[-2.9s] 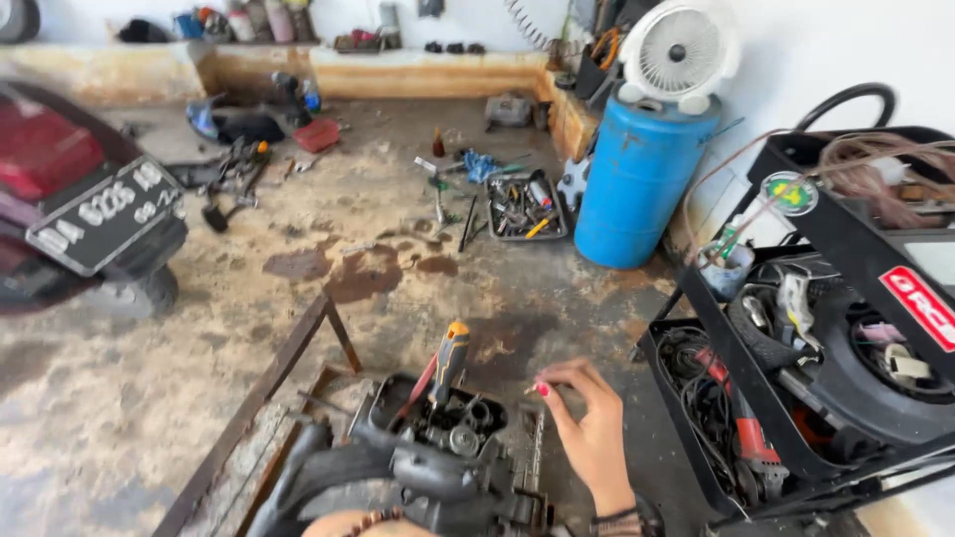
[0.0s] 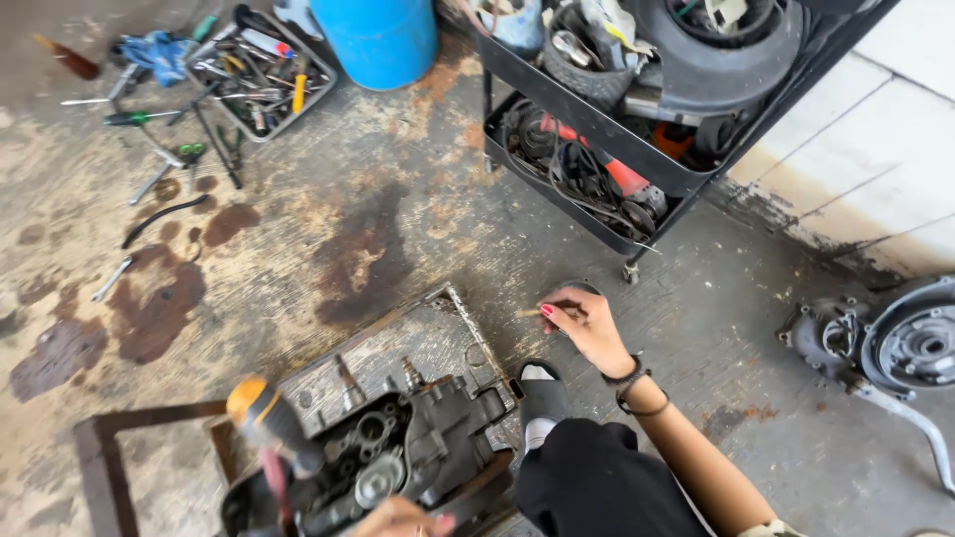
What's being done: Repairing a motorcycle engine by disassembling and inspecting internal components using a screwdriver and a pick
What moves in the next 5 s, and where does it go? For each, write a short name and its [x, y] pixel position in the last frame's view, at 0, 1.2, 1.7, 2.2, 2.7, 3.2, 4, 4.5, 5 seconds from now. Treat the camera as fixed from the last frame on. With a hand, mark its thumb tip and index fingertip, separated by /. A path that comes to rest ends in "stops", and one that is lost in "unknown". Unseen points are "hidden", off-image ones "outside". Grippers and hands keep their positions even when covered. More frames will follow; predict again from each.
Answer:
small red-handled cleaning brush: [276, 483] [276, 483] [276, 483] [276, 483] [276, 483] outside outside outside outside
left hand: outside/[454, 523] outside unknown
right hand: [545, 309]/[540, 309] [540, 301]/[538, 305] [589, 328]/[582, 328] [571, 303]/[564, 302] outside [262, 464]/[268, 482] outside outside outside

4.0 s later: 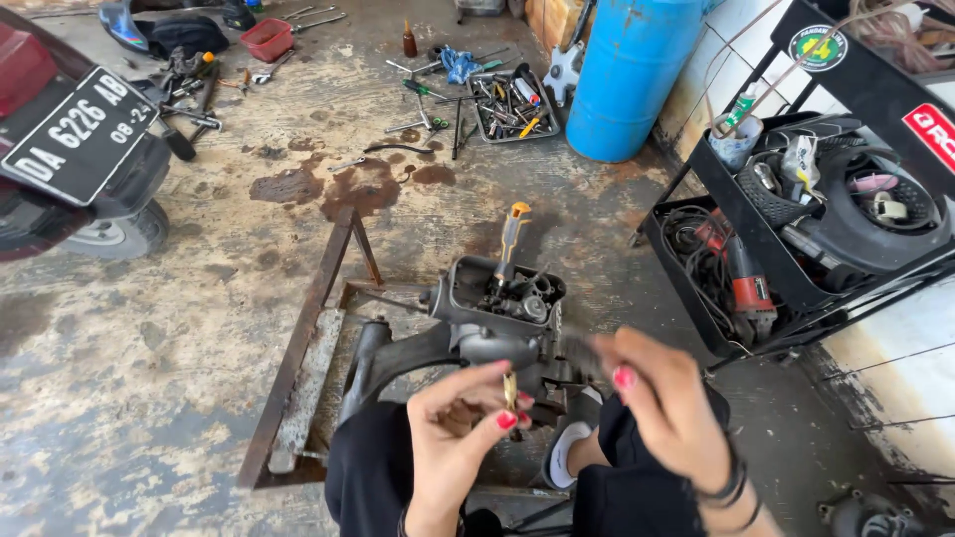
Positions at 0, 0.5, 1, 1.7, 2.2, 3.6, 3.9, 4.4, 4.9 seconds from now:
long brass jet tube: [510, 397] outside outside outside outside outside outside outside outside
small red-handled cleaning brush: [586, 355] outside outside outside outside outside outside outside outside
left hand: [518, 411]/[509, 365] outside outside outside outside outside outside outside outside
right hand: [616, 365]/[589, 346] outside outside outside outside outside outside outside outside

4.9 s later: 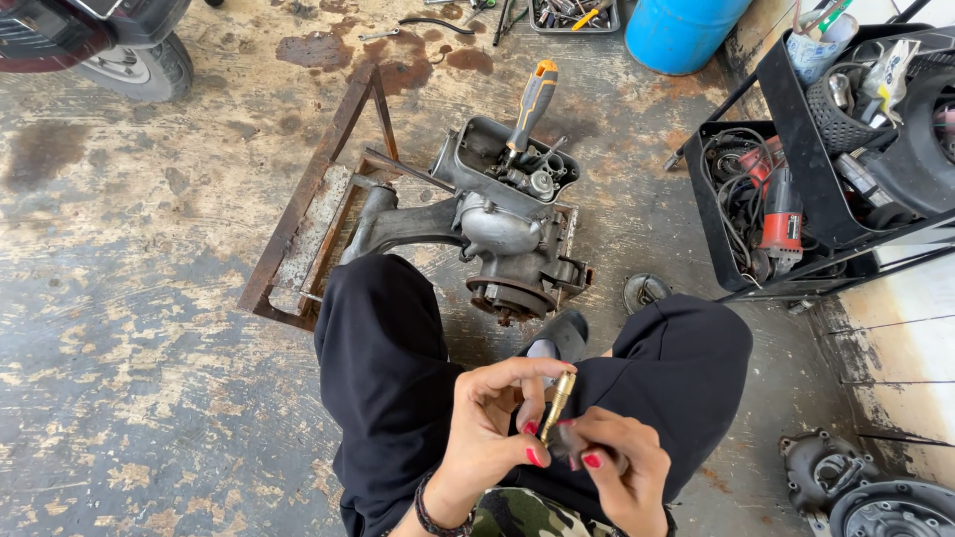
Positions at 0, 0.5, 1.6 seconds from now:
small red-handled cleaning brush: [575, 440] [580, 426] [603, 410]
left hand: [567, 451]/[569, 372] [562, 451]/[572, 370] [573, 424]/[577, 377]
right hand: [592, 444]/[568, 427] [594, 434]/[572, 415] [615, 424]/[603, 405]

